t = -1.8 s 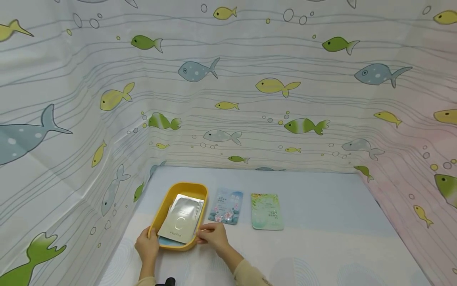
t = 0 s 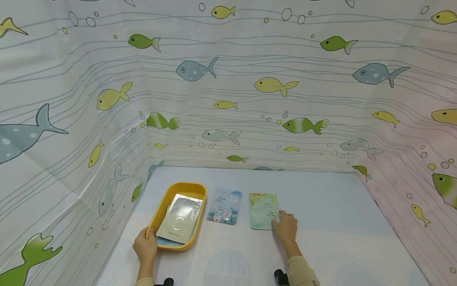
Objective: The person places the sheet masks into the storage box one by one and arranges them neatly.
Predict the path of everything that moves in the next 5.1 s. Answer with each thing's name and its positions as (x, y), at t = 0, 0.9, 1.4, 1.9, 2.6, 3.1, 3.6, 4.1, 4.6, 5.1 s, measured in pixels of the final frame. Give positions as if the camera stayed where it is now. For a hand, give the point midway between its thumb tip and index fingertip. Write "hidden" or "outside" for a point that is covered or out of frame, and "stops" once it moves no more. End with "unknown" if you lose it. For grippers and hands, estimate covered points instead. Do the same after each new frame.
green sheet mask packet: (265, 211) (264, 211) (264, 212) (262, 212) (248, 208) (233, 208) (219, 207) (211, 209) (199, 212) (189, 216)
right hand: (273, 218) (275, 223) (274, 227) (272, 227) (260, 223) (245, 222) (232, 220) (223, 221) (211, 223) (200, 226)

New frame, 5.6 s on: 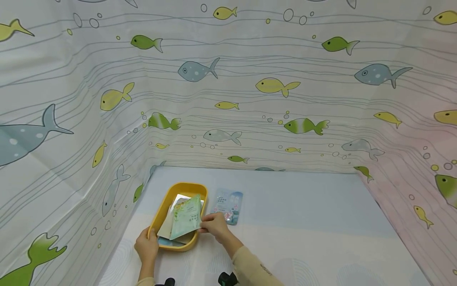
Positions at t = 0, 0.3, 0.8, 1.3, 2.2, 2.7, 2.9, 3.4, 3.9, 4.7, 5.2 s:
right hand: (195, 225) (193, 226) (190, 227) (191, 228) (226, 220) (231, 223) (231, 221) (233, 220) (235, 223) (238, 223) (239, 221)

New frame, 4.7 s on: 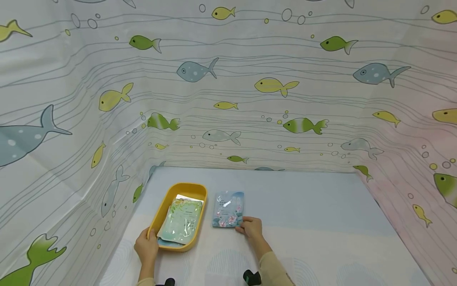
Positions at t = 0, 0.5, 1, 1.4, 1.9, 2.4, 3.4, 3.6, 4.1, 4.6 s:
blue floral sheet mask packet: (228, 210) (229, 206) (228, 201) (226, 199) (222, 200) (211, 202) (194, 210) (189, 213) (186, 218) (183, 218)
right hand: (237, 223) (238, 221) (238, 216) (237, 214) (233, 214) (222, 216) (204, 223) (201, 226) (196, 227) (191, 229)

